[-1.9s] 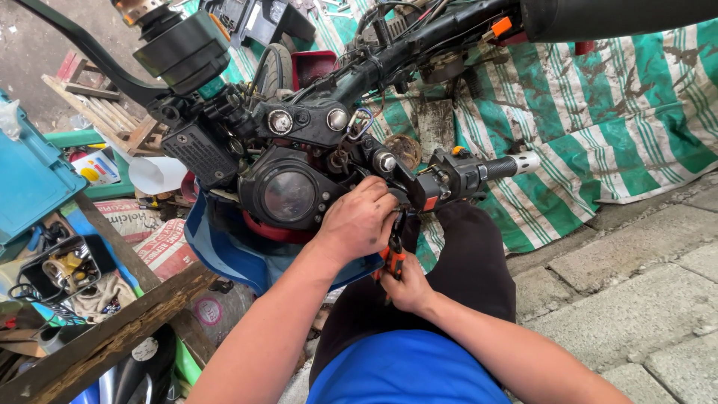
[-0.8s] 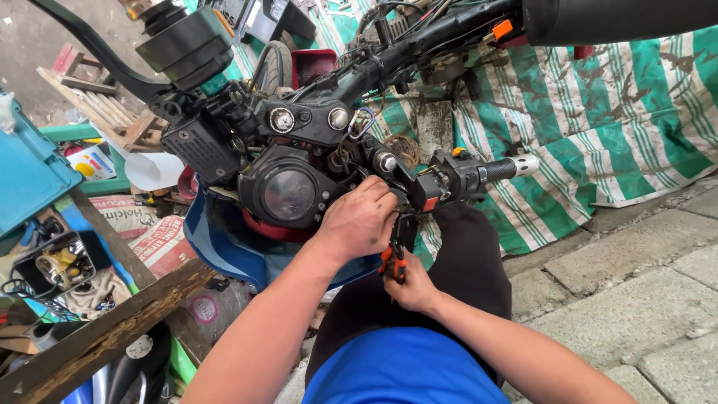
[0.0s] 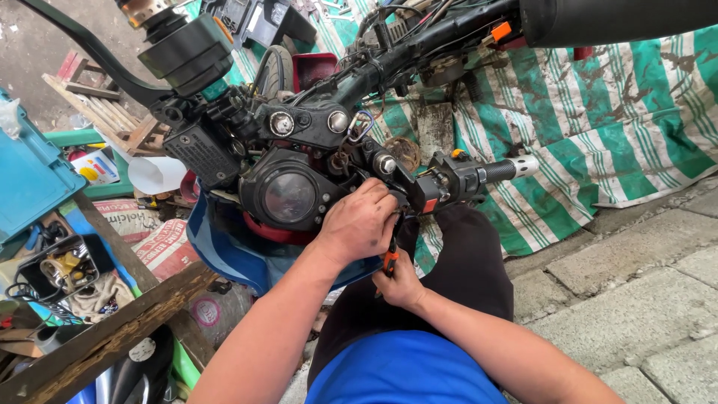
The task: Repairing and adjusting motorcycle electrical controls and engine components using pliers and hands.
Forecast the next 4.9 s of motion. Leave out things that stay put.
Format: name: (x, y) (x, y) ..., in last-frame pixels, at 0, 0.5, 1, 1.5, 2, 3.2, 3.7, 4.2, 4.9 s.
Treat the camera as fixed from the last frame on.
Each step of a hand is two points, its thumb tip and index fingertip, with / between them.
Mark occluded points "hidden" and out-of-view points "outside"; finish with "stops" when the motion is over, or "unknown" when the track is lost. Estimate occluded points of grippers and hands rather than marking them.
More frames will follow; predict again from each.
orange-handled wire stripper pliers: (390, 258) (413, 267) (407, 266) (393, 260) (397, 270) (545, 260) (608, 185) (603, 12) (601, 10)
left hand: (395, 214)/(387, 212) (397, 211)/(388, 209) (397, 214)/(389, 214) (395, 214)/(387, 216) (395, 213)/(387, 214) (397, 216)/(389, 219) (398, 221)/(398, 217) (518, 193)/(452, 231) (492, 154)/(481, 169)
right hand: (378, 269)/(379, 270) (420, 299)/(398, 284) (405, 298)/(400, 289) (383, 272)/(385, 273) (382, 294)/(384, 296) (527, 275)/(531, 255) (594, 220)/(597, 177) (619, 43)/outside (614, 33)/outside

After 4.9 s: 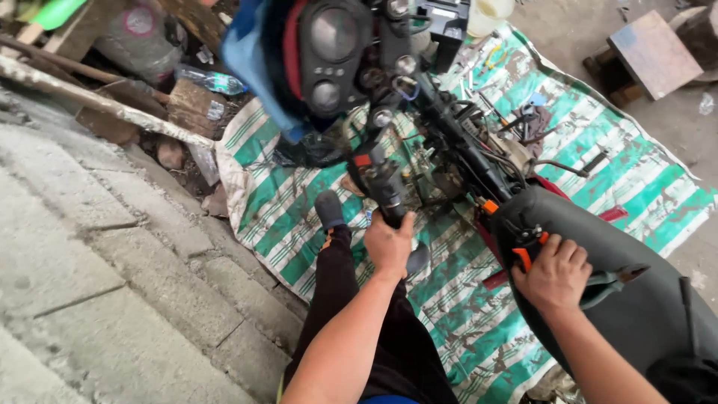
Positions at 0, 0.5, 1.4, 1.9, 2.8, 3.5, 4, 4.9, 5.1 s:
orange-handled wire stripper pliers: (527, 247) (526, 256) (624, 292) (624, 313) (635, 319) stops
motorcycle handlebar with switch housing: (383, 184) (373, 187) (358, 183) (356, 183) (360, 189) (375, 187) stops
left hand: (409, 213)/(393, 214) (410, 212)/(359, 204) (378, 193)/(338, 209) (376, 199)/(353, 208) (355, 210)/(353, 202) (352, 215)/(345, 203) (333, 172)/(335, 162) (342, 176)/(348, 173) (343, 176)/(350, 172)
right hand: (515, 265)/(558, 240) (515, 280)/(555, 244) (620, 308)/(646, 268) (613, 342)/(628, 290) (575, 315)/(582, 283) (395, 238)/(392, 209) (379, 237)/(374, 224) (368, 230)/(368, 221) (367, 230)/(370, 221)

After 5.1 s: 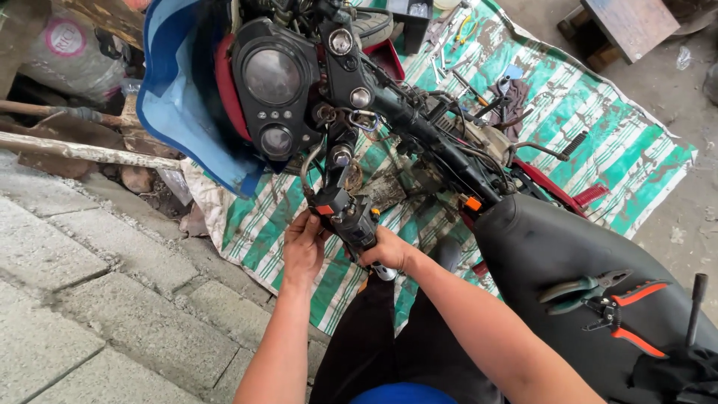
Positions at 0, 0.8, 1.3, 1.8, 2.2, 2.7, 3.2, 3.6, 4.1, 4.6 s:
left hand: (315, 212)/(322, 206) (316, 211)/(321, 208) (320, 217)/(325, 213) (314, 213)/(321, 209) (313, 212)/(323, 211) (314, 213)/(325, 217) (291, 219)/(328, 214) (286, 224)/(320, 217) (292, 226)/(322, 223) (290, 231)/(320, 228)
right hand: (347, 267)/(349, 255) (348, 262)/(350, 255) (353, 261)/(353, 250) (350, 264)/(348, 253) (351, 269)/(349, 258) (354, 264)/(351, 253) (351, 267)/(349, 254) (347, 260)/(346, 247) (364, 259)/(360, 249) (367, 257)/(358, 247)

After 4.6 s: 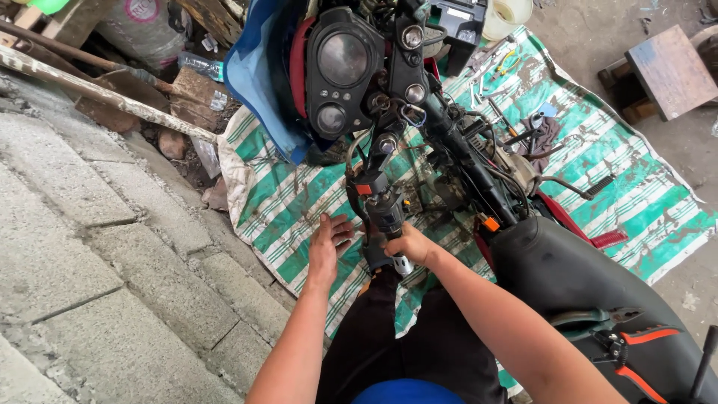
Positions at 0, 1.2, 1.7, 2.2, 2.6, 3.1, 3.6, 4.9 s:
motorcycle handlebar with switch housing: (384, 209) (386, 203) (384, 202) (373, 198) (357, 199) stops
left hand: (321, 211)/(346, 216) (410, 232)/(360, 219) (410, 230)/(363, 218) (392, 212)/(362, 221) (381, 212)/(358, 218) (378, 219)/(353, 222) (377, 217)/(338, 224) (376, 222)/(358, 223)
right hand: (384, 253)/(377, 242) (417, 273)/(424, 260) (430, 308)/(432, 301) (554, 308)/(559, 282) (601, 353)/(606, 333) (604, 329)/(622, 295) (604, 328)/(618, 297) (600, 328)/(614, 297)

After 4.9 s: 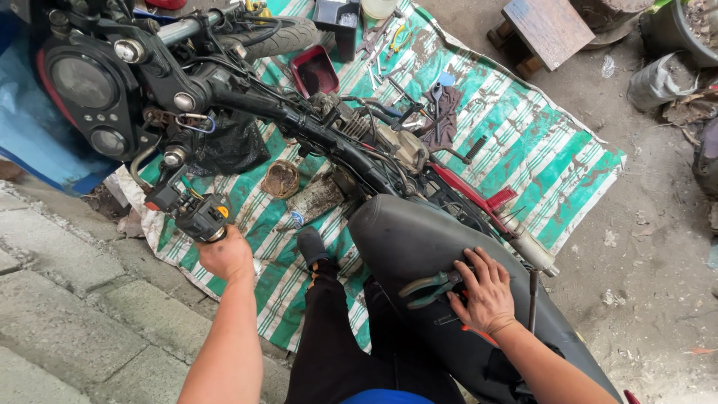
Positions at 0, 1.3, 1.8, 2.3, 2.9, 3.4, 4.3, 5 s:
left hand: (228, 230)/(212, 234) (234, 208)/(207, 205) unknown
right hand: (448, 294)/(456, 262) (420, 184)/(429, 185) (409, 172)/(417, 178) (409, 174)/(414, 180) (407, 173)/(416, 180) (409, 185)/(417, 188) (412, 192)/(415, 194) (411, 188)/(417, 188)

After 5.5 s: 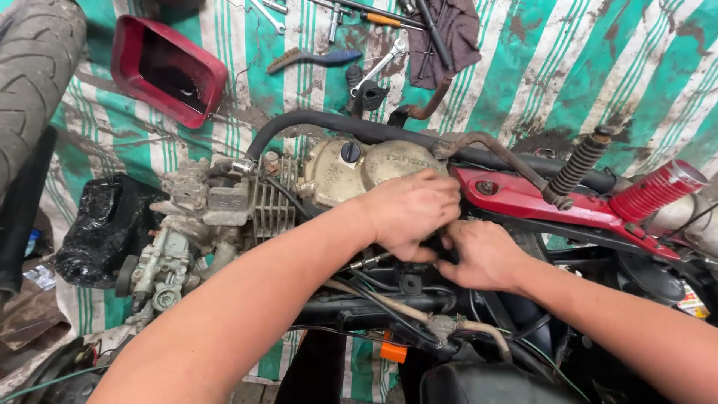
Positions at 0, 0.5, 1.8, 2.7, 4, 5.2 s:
clutch cable with metal end: (372, 261) (378, 259) (379, 247) (397, 250) (383, 261) (400, 256)
left hand: (436, 252)/(449, 218) (444, 230)/(448, 215) (403, 256)/(404, 256) (435, 232)/(442, 208) (418, 241)/(415, 234) (523, 233)/(477, 243)
right hand: (441, 267)/(454, 250) (442, 265)/(454, 250) (443, 238)/(447, 236) (439, 238)/(452, 235) (441, 255)/(454, 243) (435, 255)/(452, 252)

